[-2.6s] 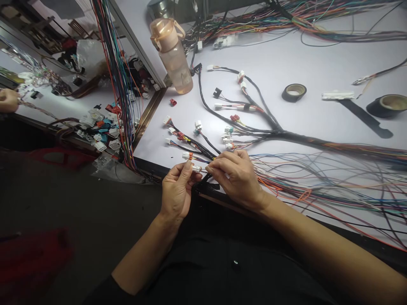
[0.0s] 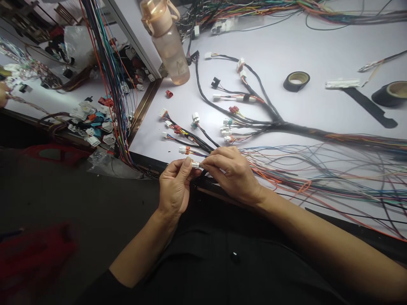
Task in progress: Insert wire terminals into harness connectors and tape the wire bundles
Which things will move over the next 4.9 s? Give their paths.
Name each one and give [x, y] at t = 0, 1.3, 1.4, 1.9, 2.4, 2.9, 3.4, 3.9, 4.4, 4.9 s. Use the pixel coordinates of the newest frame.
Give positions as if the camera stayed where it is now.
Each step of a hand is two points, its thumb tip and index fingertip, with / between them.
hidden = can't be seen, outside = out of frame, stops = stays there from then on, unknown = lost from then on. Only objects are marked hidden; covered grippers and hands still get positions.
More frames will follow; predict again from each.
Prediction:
small white harness connector: [195, 164] [183, 169] [183, 169] [183, 169] [183, 169] [183, 169] hidden hidden hidden hidden
thin wire with metal terminal: [202, 165] [202, 160] [201, 161] [200, 165] [198, 167] [199, 166] [198, 167] [196, 168] stops
left hand: [192, 160]/[191, 163] [174, 159]/[178, 156] [182, 164]/[185, 160] [188, 162]/[192, 168] [190, 163]/[192, 170] [176, 158]/[182, 165] [189, 165]/[194, 171] [189, 165]/[192, 171] [182, 166]/[189, 173] [186, 171]/[191, 175]

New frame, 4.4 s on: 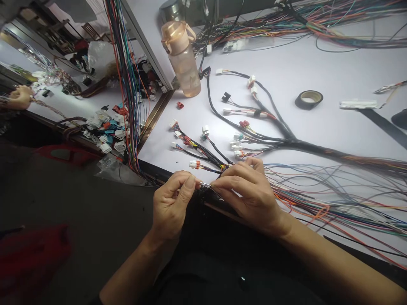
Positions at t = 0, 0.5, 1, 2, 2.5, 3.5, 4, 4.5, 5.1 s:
thin wire with metal terminal: [206, 185] [206, 186] [206, 188] [204, 190] [206, 188] [206, 193] [206, 194] [206, 187] [206, 189]
left hand: [193, 182]/[200, 189] [197, 187]/[203, 192] [197, 186]/[205, 190] [194, 192]/[200, 193] [199, 191]/[202, 194] [199, 196]/[203, 194] [197, 196]/[202, 197] [199, 192]/[202, 193] [198, 188]/[198, 194]

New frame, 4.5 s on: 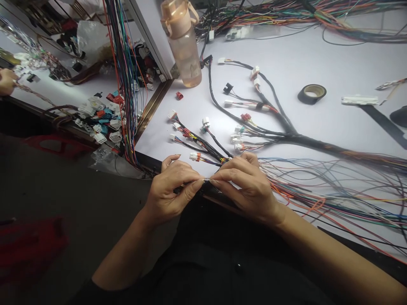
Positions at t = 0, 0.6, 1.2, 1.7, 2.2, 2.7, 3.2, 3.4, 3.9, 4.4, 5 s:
small white harness connector: hidden hidden hidden hidden [191, 174] [200, 184] [208, 185] [208, 181] [210, 180] [208, 178] [209, 175]
thin wire with metal terminal: [207, 179] [207, 181] [209, 178] [207, 179] [208, 178] [211, 183] [216, 185] [217, 179] [217, 180] [214, 178] [214, 176]
left hand: [200, 184]/[203, 185] [199, 180]/[199, 186] [201, 176]/[203, 183] [202, 173]/[199, 187] [191, 179]/[193, 168] [199, 179]/[199, 185] [204, 180]/[205, 185] [206, 176]/[206, 183] [207, 176]/[207, 182] [206, 174]/[206, 179] [207, 172]/[207, 175]
right hand: [214, 178]/[213, 182] [213, 179]/[213, 183] [215, 178]/[214, 184] [215, 179]/[211, 179] [214, 177]/[213, 181] [216, 184]/[216, 190] [219, 185]/[218, 190] [221, 180]/[219, 184] [220, 182]/[218, 184] [217, 177]/[217, 181] [218, 175]/[217, 179]

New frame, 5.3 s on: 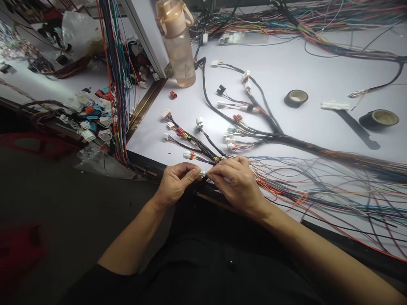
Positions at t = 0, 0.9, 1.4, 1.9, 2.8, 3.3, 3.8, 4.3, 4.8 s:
small white harness connector: [203, 174] [204, 176] [199, 170] [186, 177] stops
thin wire with metal terminal: [208, 175] [210, 177] [218, 168] [240, 131] [231, 117] [224, 119] [231, 119] [231, 123] [233, 124]
left hand: [201, 171]/[201, 175] [202, 174]/[203, 179] [197, 168]/[199, 170] [218, 130]/[223, 123] [228, 100]/[223, 117] unknown
right hand: [210, 172]/[210, 177] [213, 174]/[212, 179] [224, 170]/[223, 174] [251, 132]/[240, 145] [235, 122]/[230, 132] [227, 122]/[227, 130] [233, 123]/[227, 124] [235, 129]/[231, 129] [236, 128]/[231, 131]

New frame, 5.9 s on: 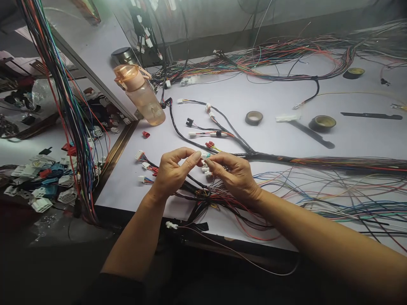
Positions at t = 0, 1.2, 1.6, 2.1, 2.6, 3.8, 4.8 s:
thin wire with metal terminal: [203, 158] [205, 160] [204, 161] [204, 160] [204, 162] [202, 163] [203, 170]
left hand: [201, 154]/[202, 163] [202, 164]/[205, 157] [201, 164]/[206, 160] [200, 163]/[204, 159] [199, 165]/[207, 157] [201, 160]/[197, 168] [204, 167]/[200, 173]
right hand: [208, 163]/[204, 165] [210, 162]/[208, 169] [208, 163]/[207, 169] [208, 164]/[205, 168] [208, 166]/[204, 171] [206, 167]/[202, 170] [205, 172]/[204, 179]

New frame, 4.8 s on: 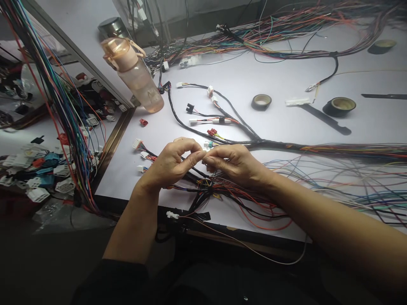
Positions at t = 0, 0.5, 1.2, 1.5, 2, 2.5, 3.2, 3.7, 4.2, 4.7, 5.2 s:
small white harness connector: [172, 215] [172, 215] [172, 215] [172, 215] [177, 222] [175, 217] [186, 217] [186, 215] [185, 211] [187, 210] [183, 213]
thin wire with metal terminal: [204, 158] [205, 153] [193, 170] [191, 208] [189, 229] [188, 220] [192, 218] [191, 215] [191, 212] stops
left hand: [205, 155]/[201, 162] [203, 153]/[198, 160] [188, 165]/[184, 172] [155, 217]/[160, 207] [171, 229]/[172, 223] [169, 220]/[173, 218] [180, 223]/[183, 220] [182, 217]/[183, 215] [181, 214]/[182, 212] [183, 215]/[184, 213] [178, 215]/[179, 212]
right hand: [206, 160]/[206, 168] [206, 154]/[209, 167] [200, 175]/[198, 176] [199, 209]/[197, 212] [201, 227]/[197, 231] [199, 219]/[196, 222] [195, 217]/[194, 220] [196, 216]/[192, 217] [197, 213]/[193, 214] [196, 211]/[195, 214] [194, 222]/[193, 211]

